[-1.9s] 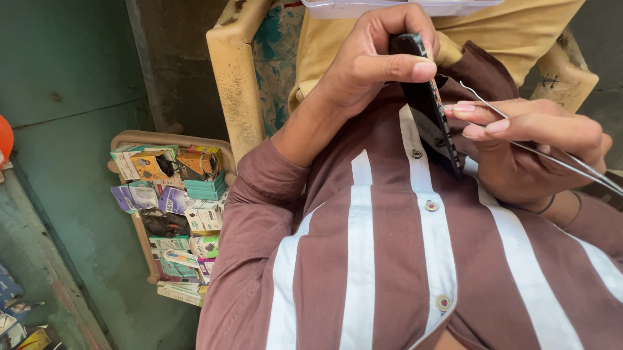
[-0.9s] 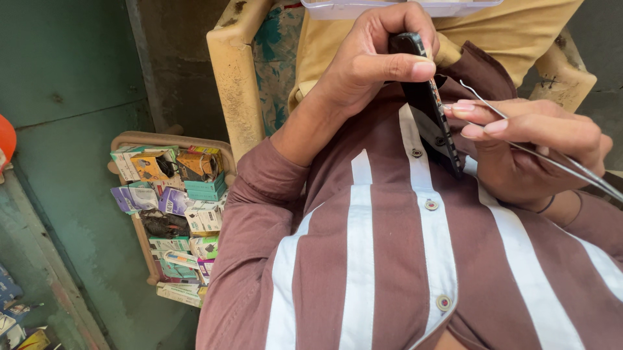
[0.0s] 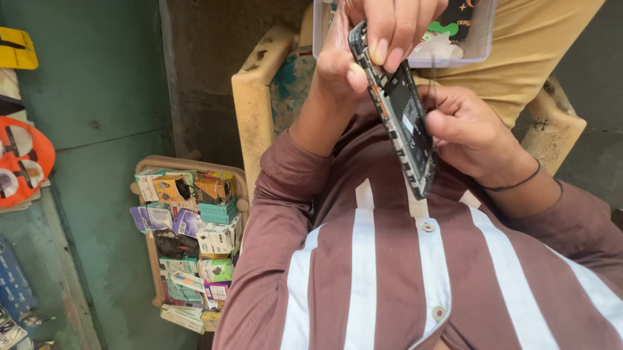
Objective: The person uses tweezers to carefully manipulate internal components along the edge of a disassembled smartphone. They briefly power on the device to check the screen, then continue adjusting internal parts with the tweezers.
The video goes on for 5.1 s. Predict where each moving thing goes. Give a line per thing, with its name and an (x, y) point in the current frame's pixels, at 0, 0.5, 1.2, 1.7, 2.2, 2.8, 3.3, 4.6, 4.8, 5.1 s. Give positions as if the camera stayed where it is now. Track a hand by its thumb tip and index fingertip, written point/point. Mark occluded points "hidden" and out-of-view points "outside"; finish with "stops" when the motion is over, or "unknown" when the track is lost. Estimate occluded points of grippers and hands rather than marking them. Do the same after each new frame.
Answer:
black smartphone with back cover removed: (394, 109) (455, 33) (454, 41) (453, 39) (464, 36) (466, 41) (463, 43) (461, 30) stops
curved metal tweezers: (431, 86) (544, 41) (554, 54) (549, 60) (558, 59) (546, 68) (546, 62) (539, 60) (581, 22) (590, 15)
left hand: (356, 86)/(369, 57) (396, 30)/outside (418, 23)/outside (428, 18)/outside (436, 23)/outside (442, 31)/outside (461, 21)/outside (484, 12)/(465, 11) (485, 22)/(468, 1) (484, 26)/outside
right hand: (437, 116)/(406, 110) (461, 77)/(477, 67) (459, 87)/(488, 78) (455, 89)/(484, 79) (457, 88)/(488, 75) (450, 88)/(483, 75) (451, 87)/(483, 73) (452, 86)/(480, 71) (489, 62)/(504, 48) (500, 35)/(510, 41)

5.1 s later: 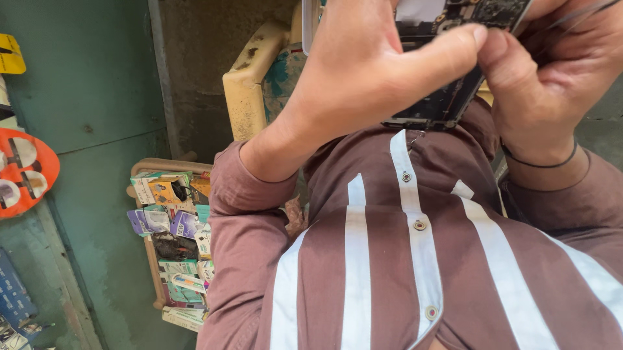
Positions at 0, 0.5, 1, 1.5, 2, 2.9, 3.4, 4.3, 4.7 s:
black smartphone with back cover removed: (451, 34) (463, 40) (466, 43) (464, 41) (465, 42) (456, 44) (452, 47) (453, 46) (450, 66)
curved metal tweezers: (579, 15) (585, 20) (592, 26) (588, 33) (586, 33) (580, 42) (576, 47) (578, 47) (560, 23)
left hand: (471, 30)/outside (417, 40)/(418, 18) (423, 35)/(422, 21) (423, 29)/(420, 20) (425, 32)/(421, 26) (462, 59)/(445, 32) (462, 49)/(448, 37) (462, 48)/(453, 39) (420, 70)/(413, 10)
right hand: (489, 36)/(500, 41) (505, 31)/(512, 40) (505, 33)/(511, 42) (508, 33)/(510, 44) (508, 35)/(508, 45) (510, 39)/(504, 51) (508, 43)/(501, 55) (515, 43)/(501, 56) (509, 38)/(490, 56)

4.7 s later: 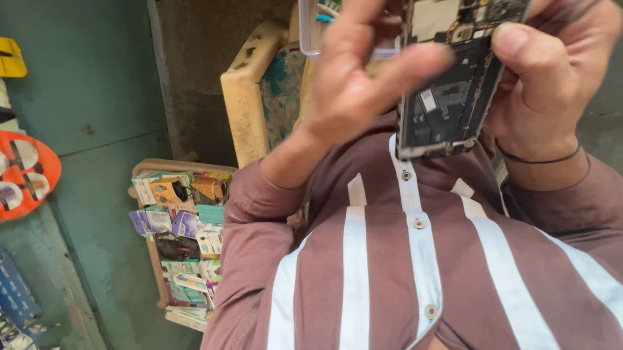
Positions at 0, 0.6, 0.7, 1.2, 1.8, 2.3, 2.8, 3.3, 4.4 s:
black smartphone with back cover removed: (456, 60) (440, 119) (439, 123) (438, 123) (408, 137) (397, 153) stops
curved metal tweezers: (569, 16) (503, 30) (499, 32) (496, 36) (435, 34) (515, 65) (516, 156) (506, 182) (504, 196)
left hand: (426, 63)/(420, 1) (392, 138)/(416, 85) (389, 139)/(413, 89) (388, 132)/(405, 95) (393, 140)/(395, 103) (395, 151)/(401, 119) (401, 153)/(407, 119) (405, 148)/(407, 115) (407, 156)/(409, 119)
right hand: (516, 31)/(496, 50) (480, 65)/(450, 71) (477, 67)/(449, 74) (477, 68)/(449, 90) (422, 88)/(400, 90) (519, 49)/(484, 66) (483, 165)/(493, 142) (467, 166)/(471, 155) (456, 175)/(471, 165)

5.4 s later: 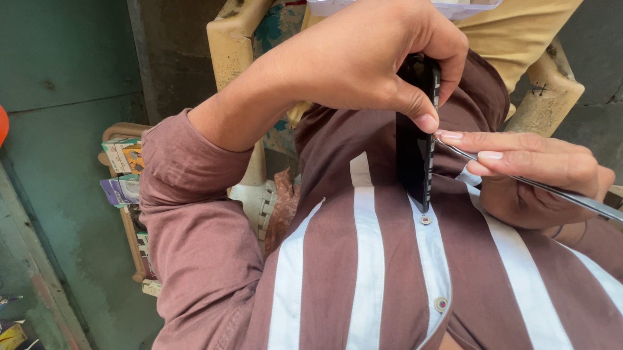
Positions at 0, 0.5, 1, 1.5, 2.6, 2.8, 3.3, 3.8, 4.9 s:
black smartphone with back cover removed: (418, 133) (418, 134) (418, 134) (418, 134) (419, 136) (419, 135) (434, 131) (428, 131) (478, 52)
curved metal tweezers: (531, 182) (532, 182) (531, 183) (531, 183) (535, 178) (563, 150) (515, 102) (482, 122) (546, 25)
right hand: (477, 152)/(497, 149) (477, 153)/(498, 151) (476, 152)/(497, 150) (479, 152)/(499, 151) (487, 152)/(495, 140) (574, 144)/(567, 108) (470, 119)/(464, 105) (431, 161)/(435, 92) (507, 75)/(480, 38)

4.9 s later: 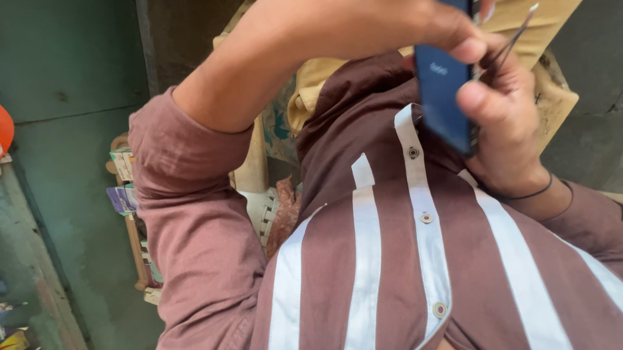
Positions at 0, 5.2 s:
black smartphone with back cover removed: (446, 70) (498, 25)
right hand: (469, 94)/(451, 56) (584, 14)/outside

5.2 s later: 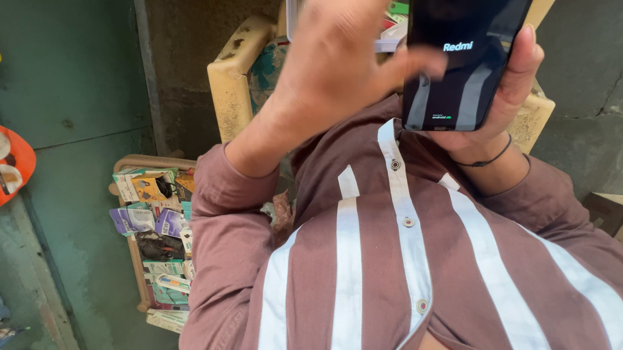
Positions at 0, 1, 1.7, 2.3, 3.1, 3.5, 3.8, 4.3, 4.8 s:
black smartphone with back cover removed: (459, 45) (450, 48) (460, 51) (481, 40) (476, 38) stops
left hand: (429, 69)/outside (483, 17)/outside outside/(376, 3) outside/(340, 9) (403, 16)/outside (415, 31)/(404, 0) (425, 55)/outside stops
right hand: (531, 33)/(461, 23) (525, 41)/(458, 33) (540, 37)/(454, 35) (579, 14)/(459, 29) (578, 17)/(468, 21) (581, 8)/(479, 10) (575, 23)/(465, 28) (576, 26)/(462, 30) (573, 32)/(463, 30)

